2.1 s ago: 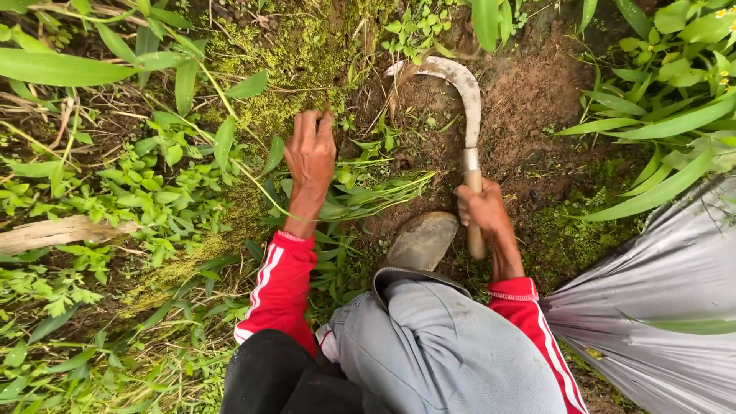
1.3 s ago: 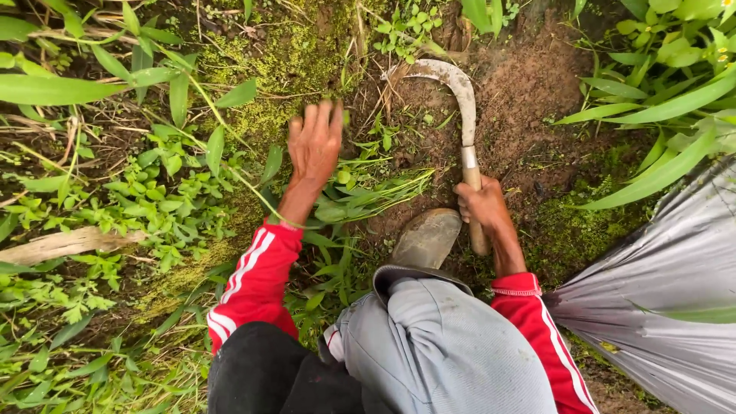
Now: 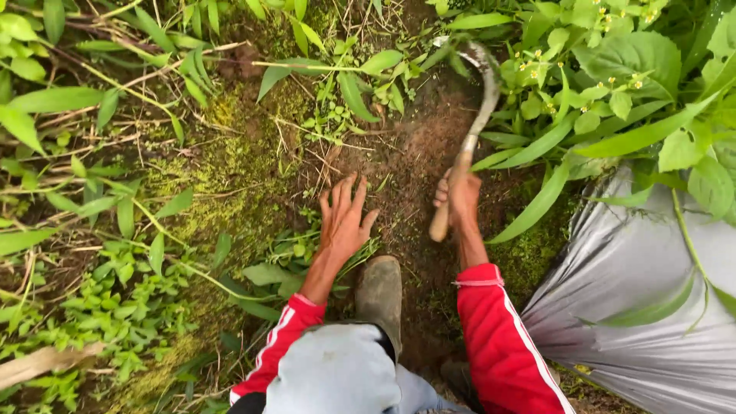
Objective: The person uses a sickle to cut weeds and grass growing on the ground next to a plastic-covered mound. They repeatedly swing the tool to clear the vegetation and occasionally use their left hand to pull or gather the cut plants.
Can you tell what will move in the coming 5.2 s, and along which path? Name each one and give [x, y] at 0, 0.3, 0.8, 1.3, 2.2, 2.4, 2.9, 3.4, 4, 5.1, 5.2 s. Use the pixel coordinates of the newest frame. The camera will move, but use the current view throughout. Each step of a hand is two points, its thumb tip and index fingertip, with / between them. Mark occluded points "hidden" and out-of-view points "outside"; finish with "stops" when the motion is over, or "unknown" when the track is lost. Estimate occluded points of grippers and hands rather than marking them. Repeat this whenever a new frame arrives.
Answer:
sickle with wooden handle: [473, 135] [471, 129] [451, 139] [447, 136] [424, 161] [445, 143] [419, 137] [416, 154] [405, 151] [389, 190] [396, 182]
right hand: [464, 162]/[446, 181] [461, 153]/[441, 176] [445, 154]/[425, 177] [443, 158]/[422, 180] [429, 178]/[413, 204] [438, 171]/[420, 195] [422, 161]/[406, 188] [414, 178]/[401, 204] [409, 174]/[396, 203] [395, 210]/[394, 240] [399, 205]/[396, 235]

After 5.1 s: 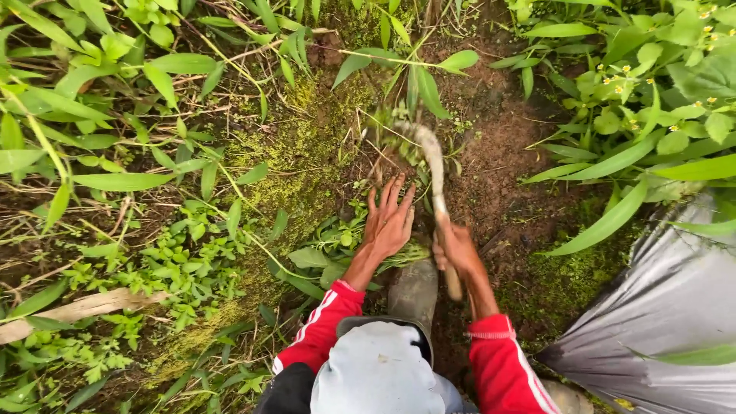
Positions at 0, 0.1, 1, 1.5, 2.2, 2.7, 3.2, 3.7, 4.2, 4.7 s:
sickle with wooden handle: [438, 192] [446, 186] [465, 202] [487, 171] [478, 172] [466, 183] [459, 199] [460, 181] [478, 193] [501, 180]
left hand: [410, 209]/[414, 186] [409, 209]/[413, 185] [413, 200]/[419, 192] [431, 190]/[443, 163] [401, 215]/[399, 203] [380, 260]/[397, 206] [375, 246]/[397, 202] [382, 234]/[403, 190] [400, 242]/[405, 187] [378, 244]/[405, 208]
right hand: [442, 213]/[437, 243] [447, 208]/[439, 238] [467, 230]/[457, 253] [474, 196]/[455, 220] [468, 193]/[454, 218] [465, 205]/[452, 230] [457, 217]/[449, 245] [455, 211]/[446, 238] [480, 236]/[487, 251] [497, 211]/[504, 219]

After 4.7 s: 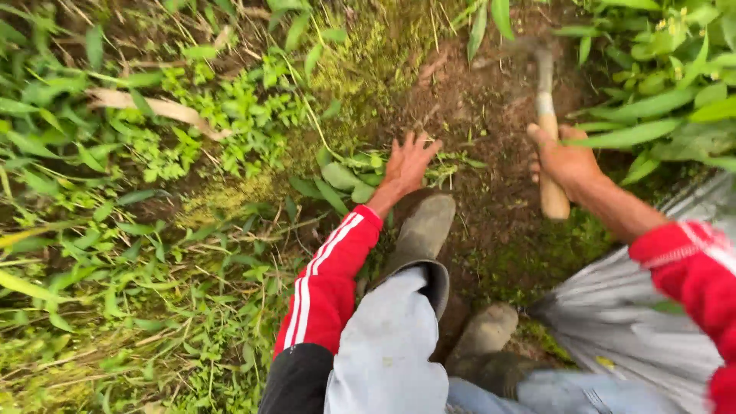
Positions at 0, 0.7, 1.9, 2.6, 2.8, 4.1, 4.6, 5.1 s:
sickle with wooden handle: [545, 98] [472, 198] [357, 44] [454, 27] [455, 26] [406, 96] [387, 106] [421, 76]
bundle of cut grass and weeds: [362, 178] [337, 218] stops
left hand: [408, 168]/[441, 140] [380, 212]/[406, 191] [294, 96]/[279, 95] [252, 14]/[244, 6] outside [352, 200]/[344, 182] [353, 211]/[347, 196] [352, 217]/[344, 196]
right hand: [534, 129]/[537, 141] [474, 236]/[476, 239] [363, 93]/[370, 96] [410, 69]/[411, 88] [415, 75]/[416, 92] [397, 137]/[403, 145] [392, 135]/[399, 136] [394, 121]/[407, 124]

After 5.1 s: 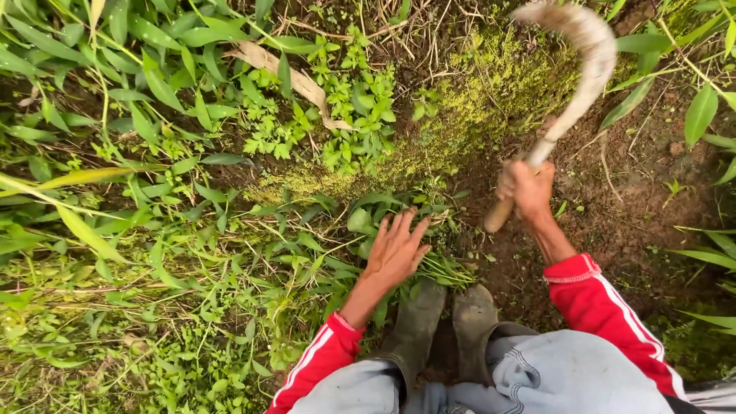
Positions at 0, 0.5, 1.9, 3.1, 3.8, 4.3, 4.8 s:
sickle with wooden handle: [555, 132] [527, 146] [476, 143] [444, 162] [448, 160] [493, 141] [468, 163]
left hand: [429, 251]/[426, 224] [431, 254]/[428, 227] [429, 255]/[426, 225] [365, 150]/[379, 126] [364, 161]/[371, 156] [373, 182]/[377, 175] [368, 187]/[371, 179]
right hand: [503, 165]/[514, 172] [502, 181]/[507, 193] [466, 180]/[474, 191] [442, 184]/[453, 205] [455, 176]/[456, 211] [483, 160]/[474, 192] [479, 183]/[483, 188]

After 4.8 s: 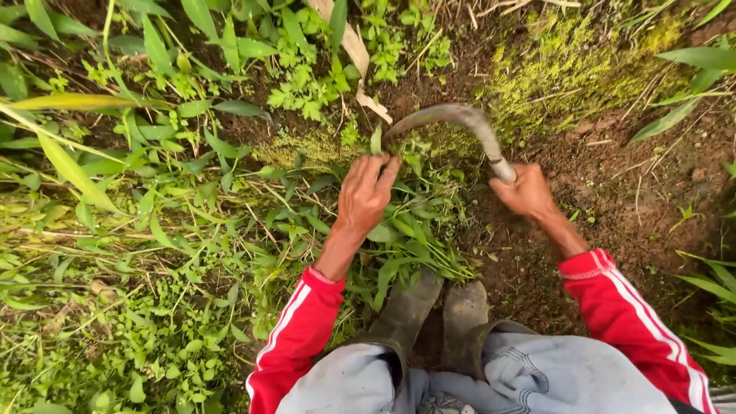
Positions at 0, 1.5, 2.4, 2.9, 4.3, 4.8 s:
sickle with wooden handle: [493, 155] [453, 159] [502, 198] [517, 241] [581, 221] outside
bundle of cut grass and weeds: [414, 230] [414, 230] [415, 234] [395, 216] [346, 211] [346, 211]
left hand: [390, 165]/[395, 156] [361, 188]/[365, 178] [412, 243]/[430, 208] [391, 230]/[406, 213] [458, 249]/[470, 201] [581, 243]/[585, 241]
right hand: [501, 178]/[504, 184] [472, 179]/[477, 182] [525, 226]/[539, 227] [530, 278]/[542, 274] [559, 260]/[567, 259] outside

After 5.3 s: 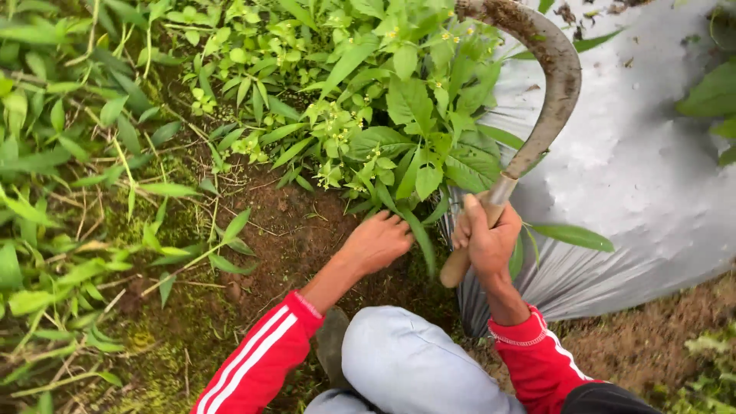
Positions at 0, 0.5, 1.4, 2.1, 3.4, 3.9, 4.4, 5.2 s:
sickle with wooden handle: [517, 168] [580, 225] [548, 243] [472, 237] [429, 199] [457, 231] [400, 231] [436, 275]
bunch of broad-leaved weeds: [423, 138] [423, 138] [439, 158] [419, 164] [344, 171] [350, 244] [320, 223] [319, 258]
left hand: [392, 245]/[402, 239] [473, 200]/[498, 189] [460, 187]/[455, 196] [409, 210]/[414, 205] [395, 166]/[392, 160] [387, 232]/[389, 220] [352, 204]/[365, 186] [360, 246]/[355, 256]
right hand: [472, 198]/[469, 213] [531, 240]/[524, 254] [516, 266]/[518, 279] [469, 262]/[477, 280] [426, 231]/[433, 247] [445, 257]/[442, 271] [402, 256]/[408, 268] [440, 302]/[452, 319]

